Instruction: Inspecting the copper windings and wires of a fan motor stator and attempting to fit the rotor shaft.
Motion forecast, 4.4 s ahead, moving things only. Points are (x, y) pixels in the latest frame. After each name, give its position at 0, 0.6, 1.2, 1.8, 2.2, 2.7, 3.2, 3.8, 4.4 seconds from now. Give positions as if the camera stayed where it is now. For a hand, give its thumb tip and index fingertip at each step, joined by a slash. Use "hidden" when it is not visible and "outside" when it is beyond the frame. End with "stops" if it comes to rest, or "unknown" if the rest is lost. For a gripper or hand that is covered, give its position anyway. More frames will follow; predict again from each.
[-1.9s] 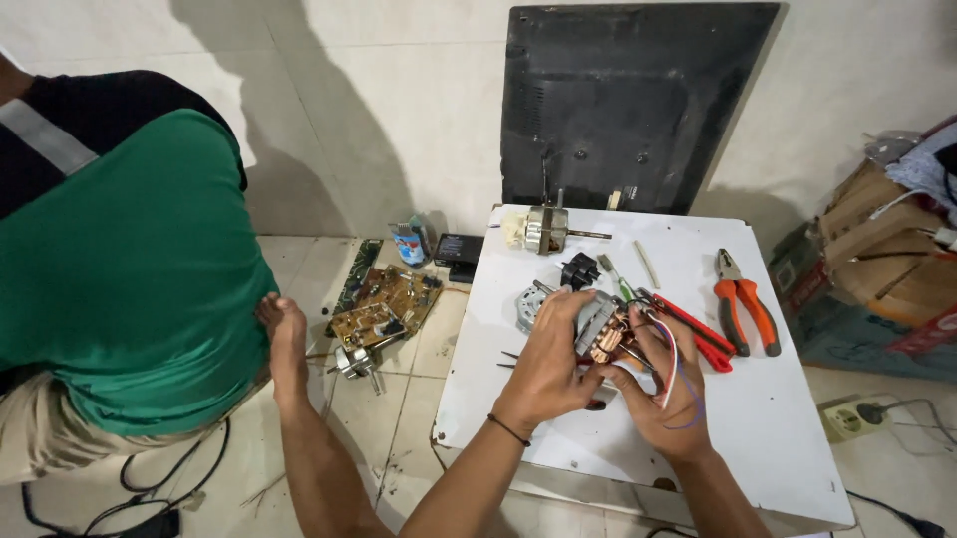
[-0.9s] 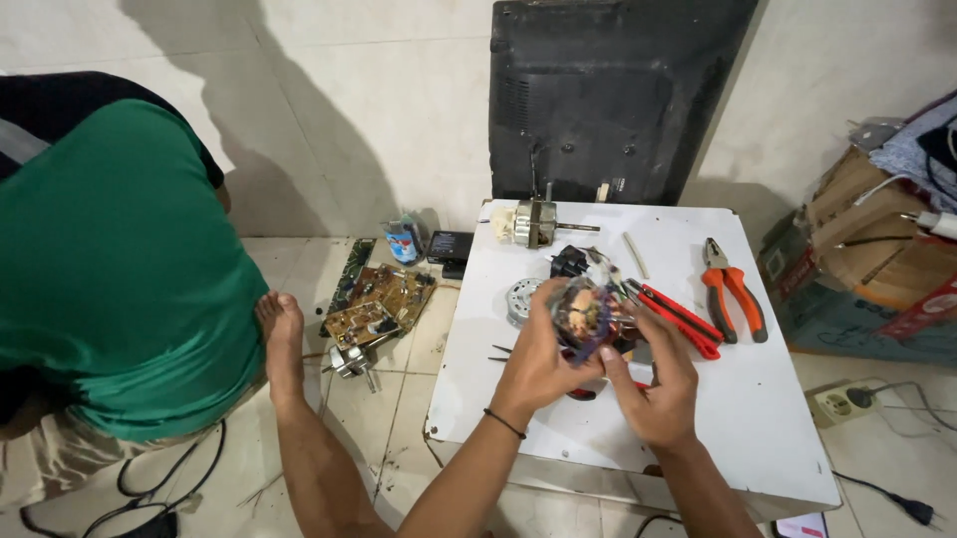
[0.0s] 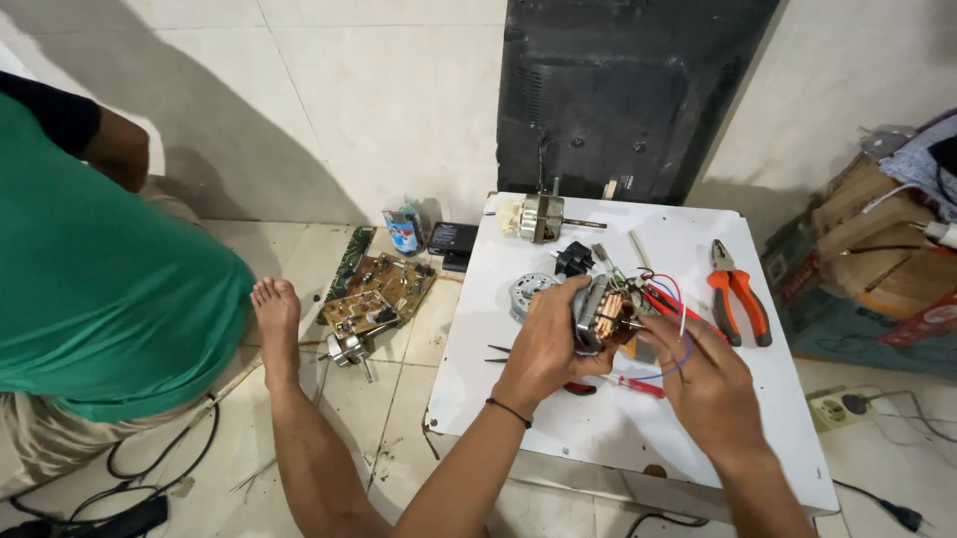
fan motor with copper windings and wires: (601, 315) (599, 314) (606, 315) (591, 318) (582, 310) (598, 250) (594, 261) (580, 262) (555, 244)
left hand: (612, 350)/(584, 278) (620, 355)/(581, 278) (622, 363)/(582, 284) (617, 368)/(576, 281) (617, 356)/(551, 266) (636, 283)/(582, 206) (637, 305)/(570, 220) (627, 305)/(568, 219) (612, 272)/(531, 213)
right hand: (658, 347)/(650, 315) (660, 330)/(671, 330) (658, 329)/(674, 335) (650, 343)/(624, 313) (684, 280)/(681, 258) (614, 300)/(637, 273) (612, 284)/(617, 292) (613, 296)/(619, 304) (649, 265)/(625, 277)

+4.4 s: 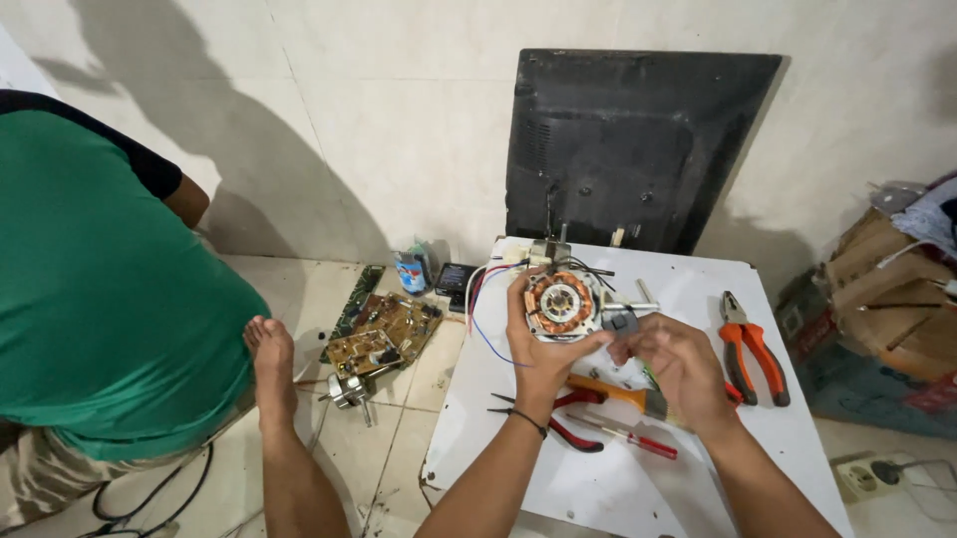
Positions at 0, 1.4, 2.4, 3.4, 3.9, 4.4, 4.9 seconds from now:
fan motor with copper windings and wires: (561, 305) (580, 330) (599, 346) (615, 346) (576, 316) (596, 268) (640, 176)
left hand: (617, 336)/(537, 272) (628, 364)/(565, 292) (633, 393)/(589, 300) (650, 385)/(604, 307) (620, 349)/(565, 277) (631, 313)/(590, 231) (671, 226)/(639, 128)
right hand: (657, 328)/(633, 338) (602, 367)/(606, 345) (611, 373)/(637, 369) (668, 353)/(654, 309) (595, 284)/(581, 323) (592, 271)/(599, 215) (673, 189)/(666, 165)

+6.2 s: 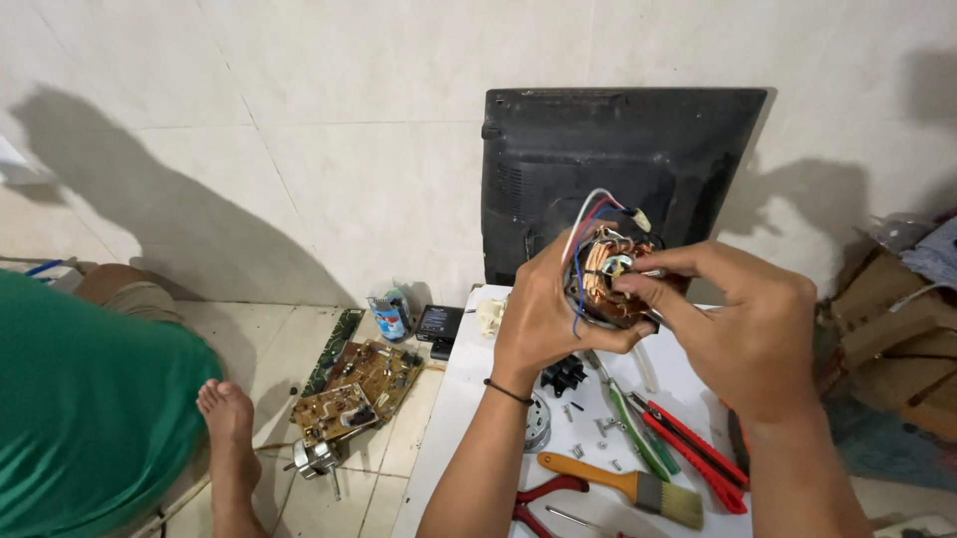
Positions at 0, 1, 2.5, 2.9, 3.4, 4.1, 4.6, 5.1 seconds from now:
fan motor with copper windings and wires: (618, 275) (580, 263) (610, 258) (610, 257) (606, 257) (609, 311) (619, 320) (609, 298)
left hand: (644, 333)/(619, 230) (625, 312)/(573, 205) (650, 319)/(603, 204) (649, 310)/(605, 204) (647, 311)/(603, 204) (608, 379)/(627, 289) (612, 391)/(637, 286) (609, 368)/(627, 261)
right hand: (633, 288)/(642, 266) (686, 326)/(698, 267) (648, 296)/(686, 283) (629, 302)/(656, 315) (641, 305)/(661, 322) (663, 265)/(646, 236) (719, 242)/(699, 241) (710, 241)/(698, 252)

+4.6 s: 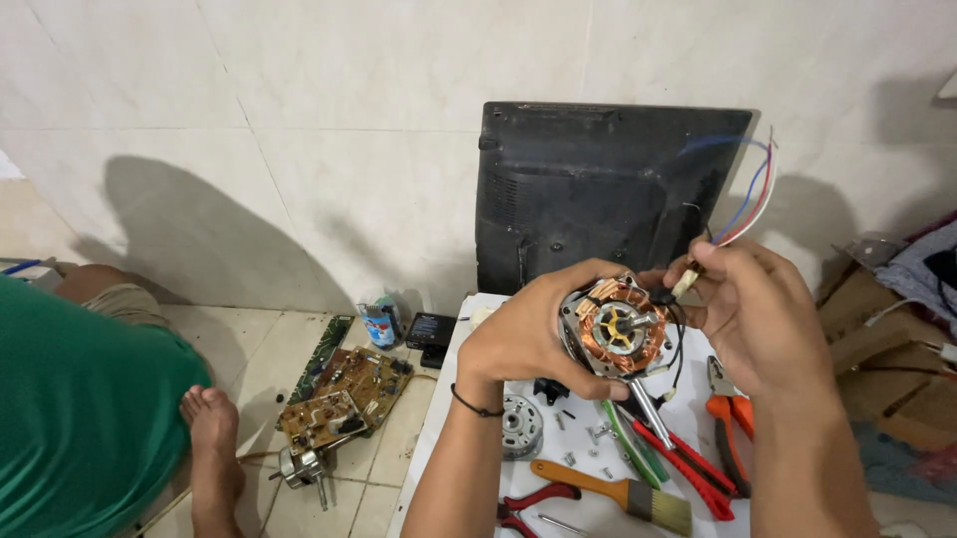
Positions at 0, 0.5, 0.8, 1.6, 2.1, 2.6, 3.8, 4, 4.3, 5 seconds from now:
fan motor with copper windings and wires: (618, 327) (607, 305) (574, 264) (520, 244) (505, 240) (583, 248) (587, 275) (587, 275) (594, 274) (606, 277)
silver metal motor end cover: (517, 427) (517, 427) (517, 427) (501, 434) (586, 394) (694, 269) (650, 297) (650, 295) (668, 281) (648, 297)
left hand: (612, 395)/(636, 294) (609, 373)/(627, 269) (596, 319)/(576, 233) (563, 277)/(515, 217) (549, 273)/(499, 214) (639, 289)/(562, 198) (600, 279)/(570, 245) (606, 277)/(570, 247) (611, 283)/(576, 236) (624, 280)/(575, 239)
right hand: (713, 254)/(694, 253) (704, 253)/(693, 263) (666, 269)/(658, 288) (533, 468)/(518, 436) (656, 450)/(608, 348) (697, 332)/(739, 208) (658, 372)/(703, 241) (665, 370)/(699, 241) (682, 351)/(712, 223) (668, 365)/(681, 242)

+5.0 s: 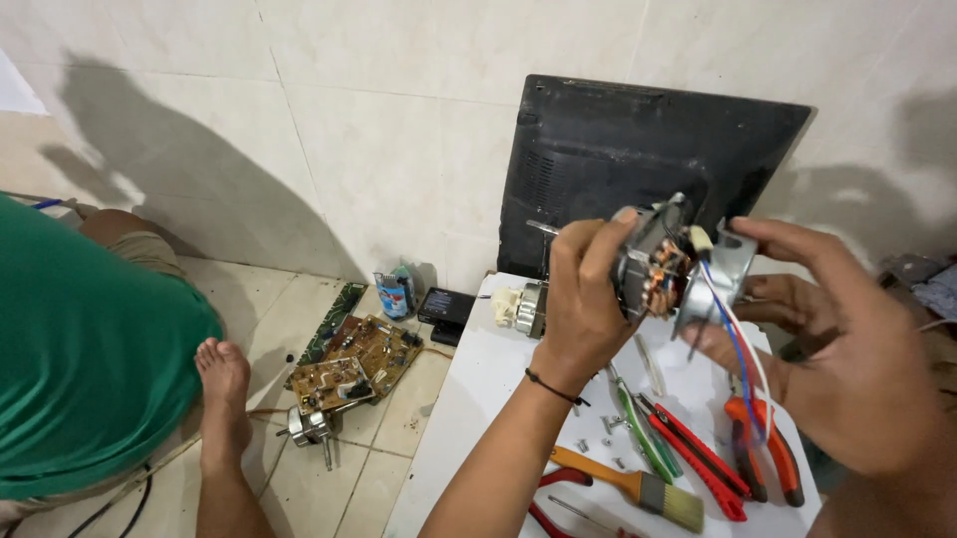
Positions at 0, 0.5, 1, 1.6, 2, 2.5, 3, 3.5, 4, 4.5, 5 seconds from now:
fan motor with copper windings and wires: (649, 262) (701, 221) (692, 219) (646, 234) (661, 240) (662, 244) (676, 242) (647, 254) (644, 265) (631, 266) (612, 282)
silver metal motor end cover: (716, 284) (762, 258) (748, 258) (692, 267) (702, 279) (710, 270) (730, 255) (698, 269) (683, 283) (668, 284) (640, 293)
left hand: (664, 266)/(624, 217) (668, 282)/(676, 196) (645, 246)/(619, 223) (602, 218)/(614, 193) (631, 233)/(631, 225) (629, 248)/(638, 202) (641, 256)/(649, 157) (611, 221)/(620, 159) (628, 255)/(631, 166) (602, 256)/(651, 201) (576, 253)/(608, 254)
right hand: (705, 358)/(737, 231) (722, 316)/(800, 198) (682, 307)/(775, 223) (637, 321)/(709, 252) (642, 323)/(711, 249) (640, 326)/(737, 254) (668, 322)/(753, 230) (658, 329)/(721, 248) (646, 342)/(698, 249) (655, 342)/(701, 258) (621, 353)/(649, 252)

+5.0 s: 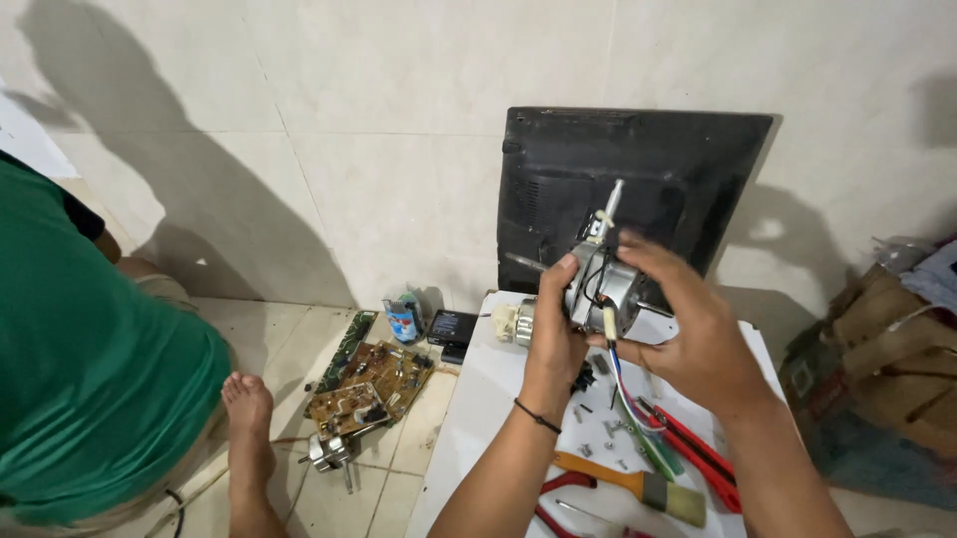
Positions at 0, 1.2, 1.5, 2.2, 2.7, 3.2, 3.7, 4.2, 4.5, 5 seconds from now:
fan motor with copper windings and wires: (595, 288) (419, 340) (382, 351) (568, 379) (609, 395) (596, 398) (592, 400) (595, 398) stops
silver metal motor end cover: (622, 296) (444, 343) (412, 353) (591, 391) (632, 410) (615, 410) (611, 412) (617, 408) stops
left hand: (561, 265)/(592, 264) (398, 318)/(403, 317) (341, 352)/(376, 348) (551, 361)/(555, 352) (587, 385)/(592, 373) (570, 375)/(596, 389) (566, 377)/(587, 394) (584, 381)/(589, 377) (593, 386)/(592, 374) (590, 386)/(598, 376)
right hand: (610, 353)/(623, 258) (423, 389)/(440, 309) (384, 407)/(396, 311) (557, 424)/(586, 355) (595, 436)/(630, 374) (583, 443)/(619, 373) (583, 445)/(614, 370) (582, 439)/(616, 371) (591, 446)/(622, 375) (589, 446)/(623, 371)

